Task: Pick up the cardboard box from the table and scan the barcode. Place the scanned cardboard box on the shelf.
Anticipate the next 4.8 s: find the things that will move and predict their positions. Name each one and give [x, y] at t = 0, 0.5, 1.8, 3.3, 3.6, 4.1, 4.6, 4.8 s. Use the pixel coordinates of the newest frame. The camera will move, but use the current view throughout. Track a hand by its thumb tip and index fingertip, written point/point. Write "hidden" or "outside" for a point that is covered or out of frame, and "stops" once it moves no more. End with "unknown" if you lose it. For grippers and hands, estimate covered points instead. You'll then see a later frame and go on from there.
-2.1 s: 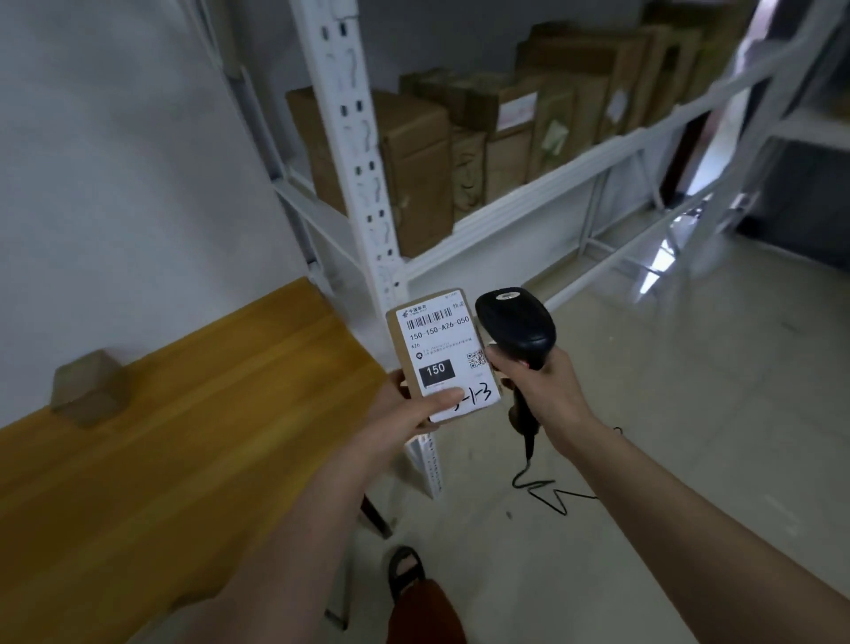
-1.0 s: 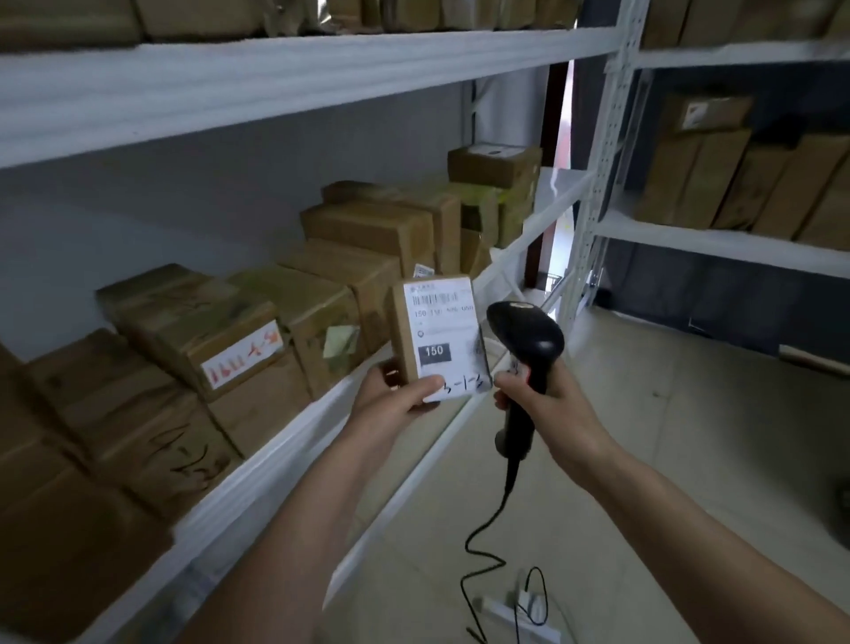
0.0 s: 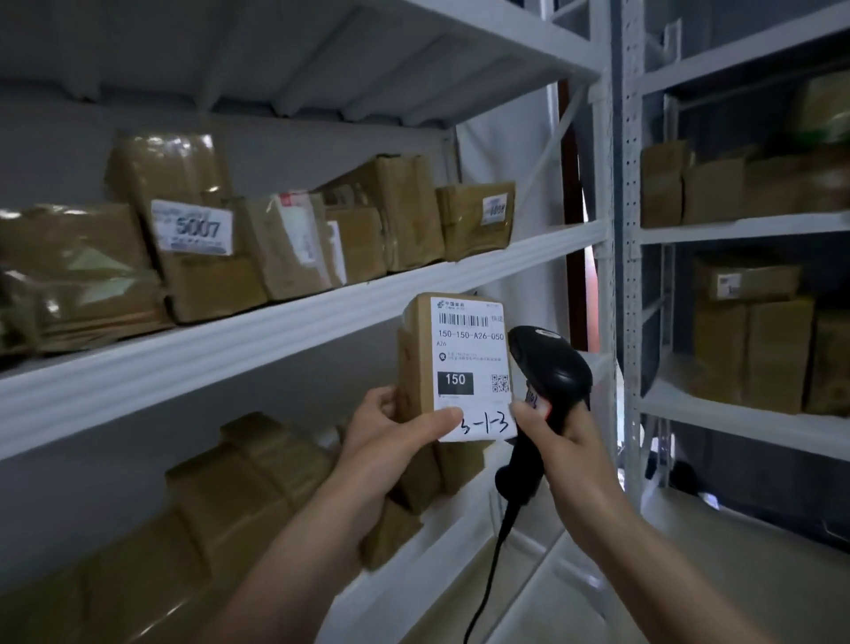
small cardboard box with 150 label: [457, 368] [580, 236] [540, 212] hidden hidden hidden hidden hidden
black corded barcode scanner: [546, 392] [650, 237] [587, 224] outside hidden hidden hidden hidden
left hand: [468, 421]/[418, 388] [580, 248]/[574, 256] [524, 217]/[531, 180] unknown
right hand: [512, 403]/[518, 371] [625, 242]/[628, 222] [569, 231]/[572, 222] outside unknown

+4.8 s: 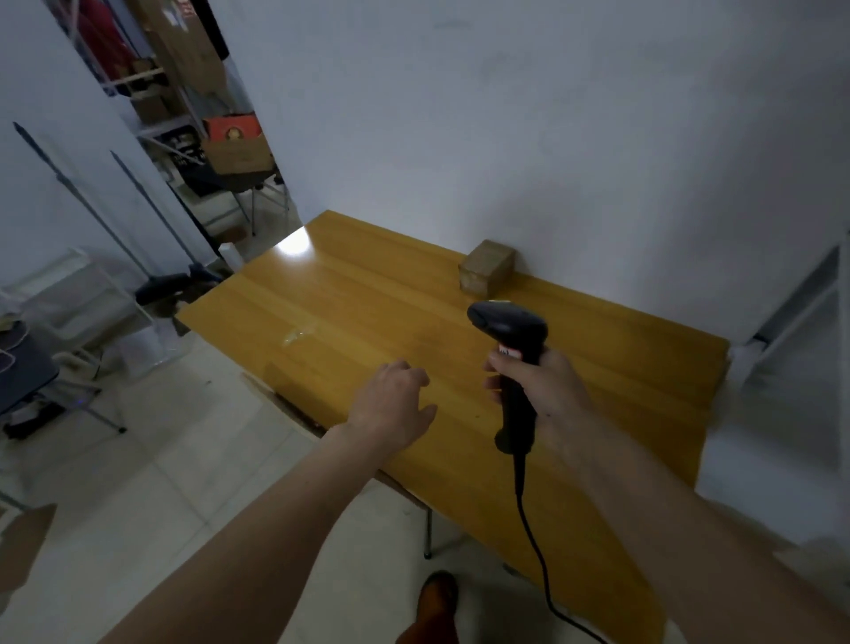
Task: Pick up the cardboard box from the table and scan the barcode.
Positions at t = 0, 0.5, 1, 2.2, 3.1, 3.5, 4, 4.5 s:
small cardboard box with 070 label: [487, 267] [487, 267] [487, 267] [530, 345] [538, 375] [560, 351] [561, 306] [570, 328]
black corded barcode scanner: [514, 355] [519, 296] [521, 278] [568, 314] [605, 370] [629, 389] [635, 374] [656, 413]
left hand: [439, 398]/[427, 370] [458, 325]/[450, 307] [478, 294]/[462, 268] [525, 344]/[504, 328] [543, 397]/[513, 356] [549, 362]/[545, 358] [552, 334]/[552, 313] [560, 361]/[556, 335]
right hand: [486, 356]/[489, 345] [496, 291]/[504, 290] [505, 277]/[509, 274] [554, 307]/[553, 309] [584, 360]/[585, 365] [600, 379]/[606, 380] [608, 372]/[609, 363] [617, 413]/[621, 403]

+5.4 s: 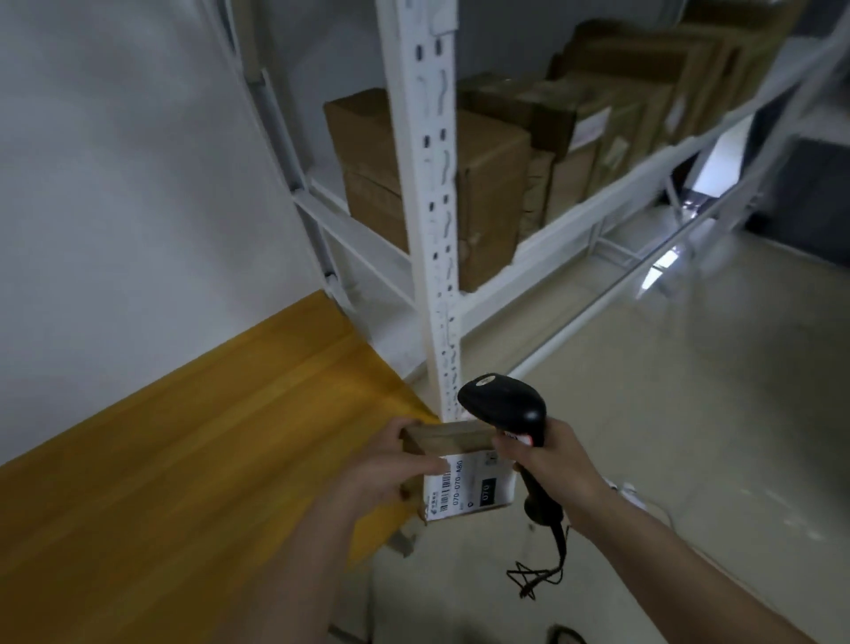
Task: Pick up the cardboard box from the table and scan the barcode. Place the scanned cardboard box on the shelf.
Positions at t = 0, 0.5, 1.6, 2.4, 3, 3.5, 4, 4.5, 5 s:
small cardboard box with 070 label: [460, 469] [694, 381] outside outside outside [823, 17] [801, 24] outside hidden
black corded barcode scanner: [518, 425] [780, 364] outside outside outside outside outside outside [799, 103]
left hand: [451, 470]/[430, 426] [671, 376]/[622, 335] [845, 172]/[798, 143] [841, 93]/[794, 75] outside [826, 18]/outside [793, 29]/[786, 28] [824, 30]/[819, 40] [736, 161]/[753, 151]
right hand: [498, 441]/[496, 439] [747, 374]/[750, 363] outside outside outside outside outside outside/[849, 45] [796, 108]/[777, 109]

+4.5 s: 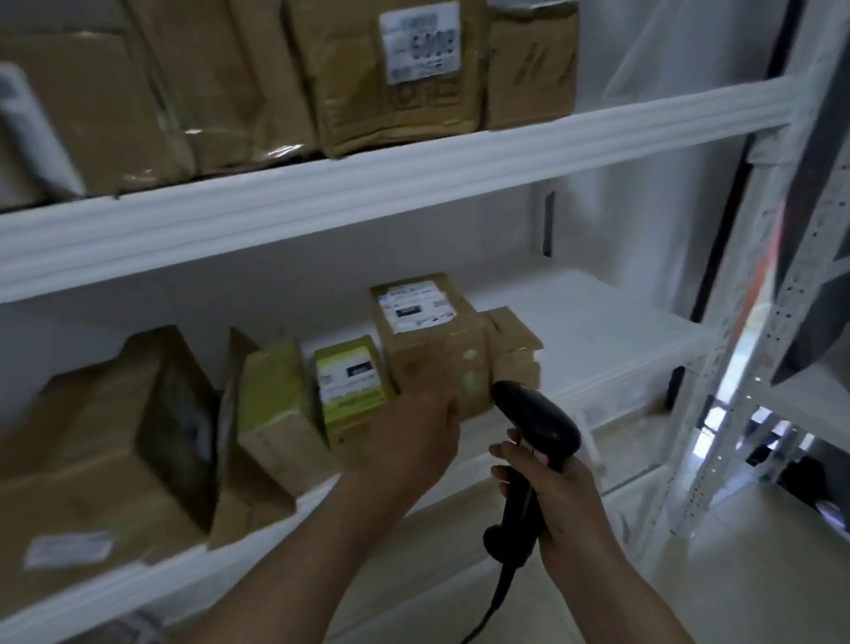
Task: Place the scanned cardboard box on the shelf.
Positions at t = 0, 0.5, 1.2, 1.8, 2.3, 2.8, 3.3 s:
black corded barcode scanner: [533, 449] [176, 635] outside hidden outside outside outside
left hand: [450, 404]/[457, 412] outside unknown
right hand: [498, 451]/[503, 437] outside/[145, 628] unknown

